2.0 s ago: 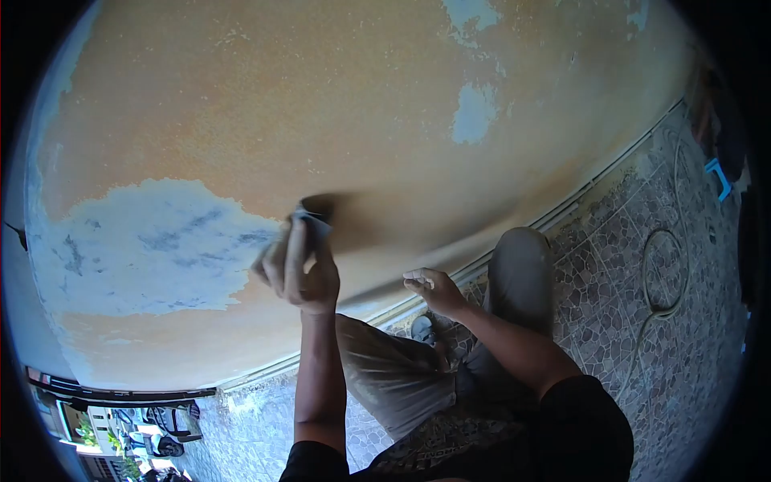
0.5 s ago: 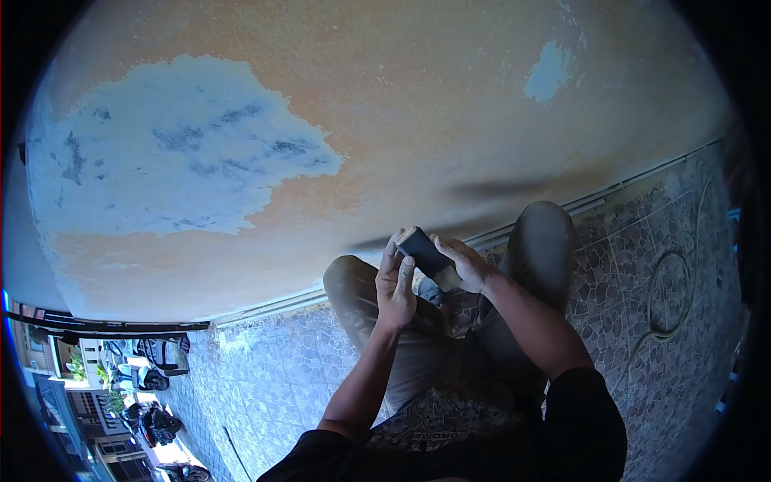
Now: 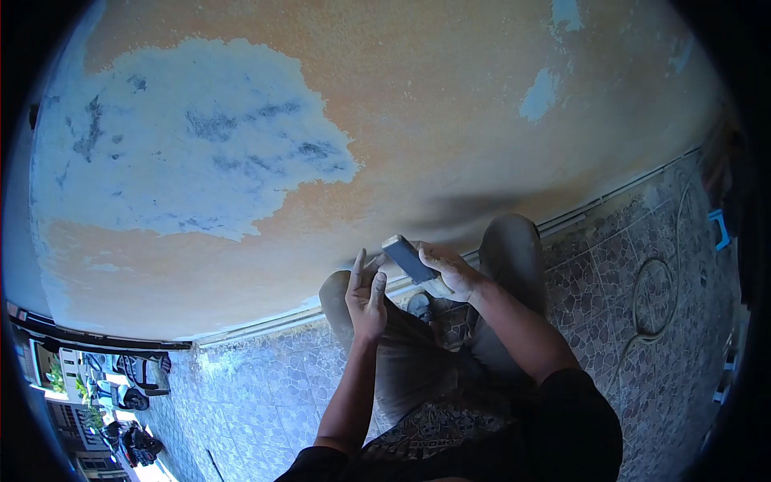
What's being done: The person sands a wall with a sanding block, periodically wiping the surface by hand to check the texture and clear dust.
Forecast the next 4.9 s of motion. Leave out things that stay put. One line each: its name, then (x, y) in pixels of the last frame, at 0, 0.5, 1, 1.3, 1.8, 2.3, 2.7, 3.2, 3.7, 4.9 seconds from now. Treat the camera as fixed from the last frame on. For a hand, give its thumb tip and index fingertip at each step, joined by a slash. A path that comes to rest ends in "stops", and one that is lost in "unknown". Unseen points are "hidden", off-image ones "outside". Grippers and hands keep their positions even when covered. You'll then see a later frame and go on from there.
sanding block wrapped in dark sandpaper: (416, 265) (528, 130) (516, 122) (415, 205) (455, 176) (430, 169) (382, 209) (391, 178) (471, 131) (358, 209)
left hand: (383, 276)/(365, 250) (341, 246)/(282, 245) (352, 246)/(290, 246) (353, 246)/(291, 246) (360, 249)/(291, 247) (360, 250)/(293, 246) (364, 250)/(294, 246) (361, 251)/(296, 245) (360, 250)/(296, 245) (353, 248)/(294, 245)
right hand: (424, 251)/(407, 259) (531, 119)/(536, 106) (495, 122)/(525, 114) (409, 214)/(400, 201) (437, 186)/(458, 162) (407, 180)/(431, 152) (376, 222)/(368, 202) (376, 194)/(384, 166) (437, 138)/(478, 117) (360, 217)/(338, 208)

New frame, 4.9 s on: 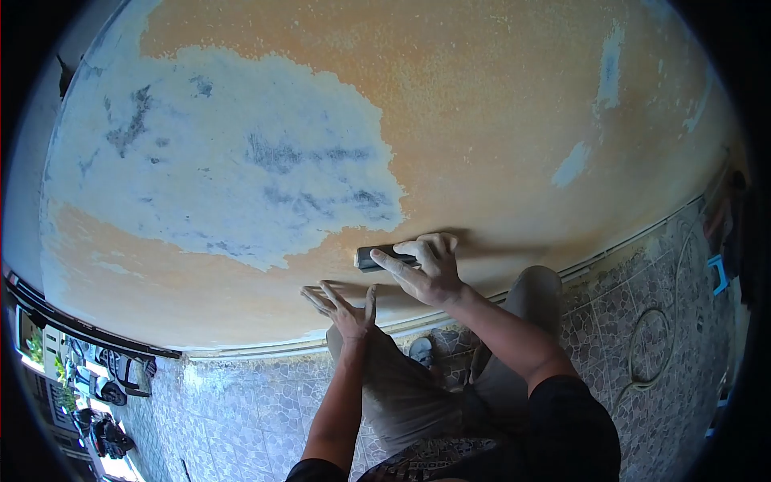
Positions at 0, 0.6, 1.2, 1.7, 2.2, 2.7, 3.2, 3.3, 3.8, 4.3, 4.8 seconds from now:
sanding block wrapped in dark sandpaper: (393, 257) (497, 221) (527, 217) (490, 236) (464, 260) (441, 265) (432, 264) (431, 264) (453, 253) (462, 225) (474, 212)
right hand: (392, 264)/(375, 254) (479, 225)/(504, 208) (506, 217)/(535, 213) (466, 237)/(499, 229) (446, 263)/(474, 252) (426, 272)/(444, 255) (426, 267)/(443, 253) (417, 275)/(427, 257) (434, 260)/(453, 245) (439, 230)/(470, 211) (450, 217)/(487, 201)

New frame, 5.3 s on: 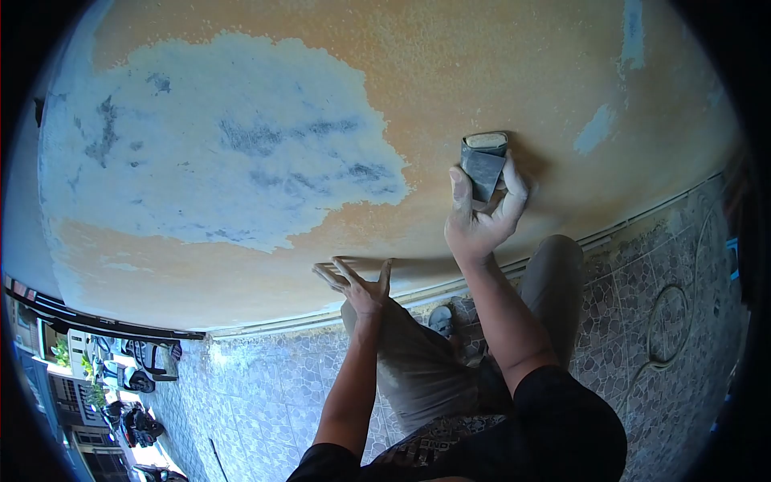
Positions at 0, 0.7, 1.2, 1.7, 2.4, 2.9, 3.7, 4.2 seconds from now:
sanding block wrapped in dark sandpaper: (484, 169) (412, 251) (450, 297) (451, 313) (323, 230) (333, 212) (384, 221) (432, 205)
right hand: (441, 182)/(489, 161) (404, 264)/(400, 242) (462, 280)/(442, 286) (463, 289)/(436, 306) (533, 120)/(569, 87) (486, 221)/(501, 195) (486, 218)/(500, 194) (501, 212)/(525, 185)

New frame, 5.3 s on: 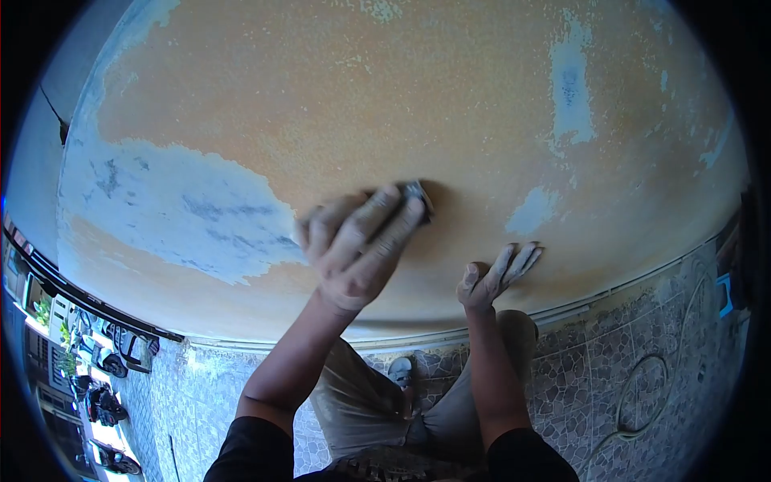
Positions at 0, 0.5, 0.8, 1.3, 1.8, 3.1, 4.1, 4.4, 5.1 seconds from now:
sanding block wrapped in dark sandpaper: (379, 211) (373, 198) (404, 265) (401, 263) (366, 322) (460, 210) (361, 150) (214, 5) (293, 90)
left hand: (402, 224)/(414, 202) (397, 206)/(403, 186) (431, 277)/(449, 269) (423, 274)/(443, 267) (343, 299)/(358, 283) (156, 7)/outside (109, 63)/(97, 52) (102, 64)/(93, 53) (95, 74)/(87, 68)

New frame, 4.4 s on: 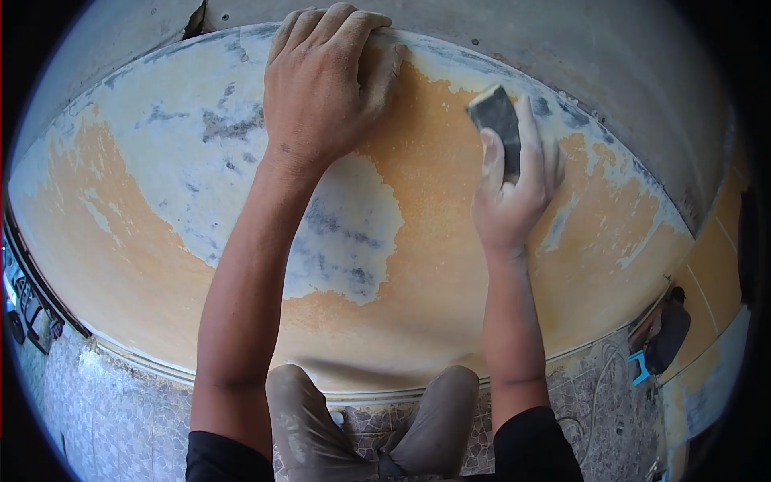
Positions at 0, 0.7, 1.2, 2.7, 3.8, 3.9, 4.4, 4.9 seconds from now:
sanding block wrapped in dark sandpaper: (499, 133) (479, 191) (524, 182) (559, 207) (487, 196) (428, 234) (466, 224) (484, 236)
left hand: (398, 50)/(388, 22) (383, 45)/(375, 25) (386, 47)/(377, 25) (412, 73)/(385, 27) (412, 61)/(399, 21) (410, 70)/(397, 21) (398, 44)/(387, 27) (343, 30)/(348, 14)
right hand: (487, 132)/(513, 103) (465, 196)/(469, 174) (510, 179)/(517, 158) (548, 200)/(563, 186) (467, 207)/(482, 182) (432, 239)/(433, 216) (452, 239)/(456, 216) (468, 246)/(475, 229)

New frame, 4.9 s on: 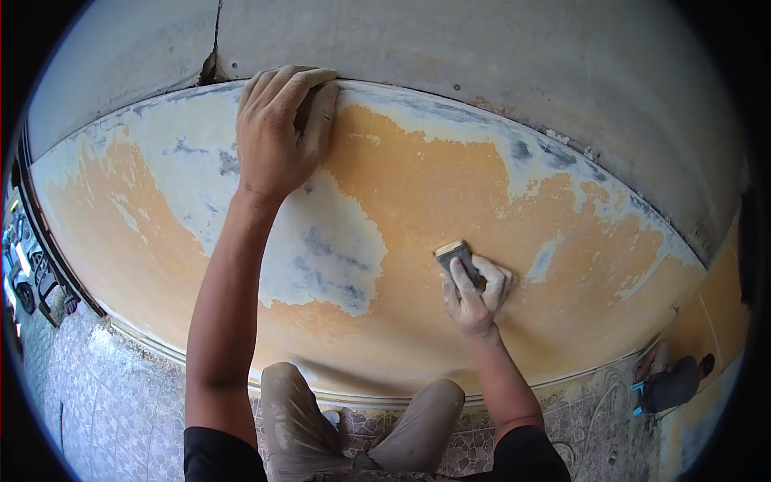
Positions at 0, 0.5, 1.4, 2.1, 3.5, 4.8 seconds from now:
sanding block wrapped in dark sandpaper: (461, 268) (418, 237) (393, 234) (515, 211) (382, 332) (470, 324)
left hand: (326, 89)/(330, 73) (305, 91)/(312, 75) (308, 89)/(309, 76) (336, 105)/(328, 79) (345, 104)/(324, 73) (367, 218)/(358, 158)
right hand: (447, 275)/(453, 260) (410, 246)/(412, 225) (377, 234)/(390, 218) (485, 209)/(522, 189) (370, 334)/(388, 322) (457, 321)/(480, 322)

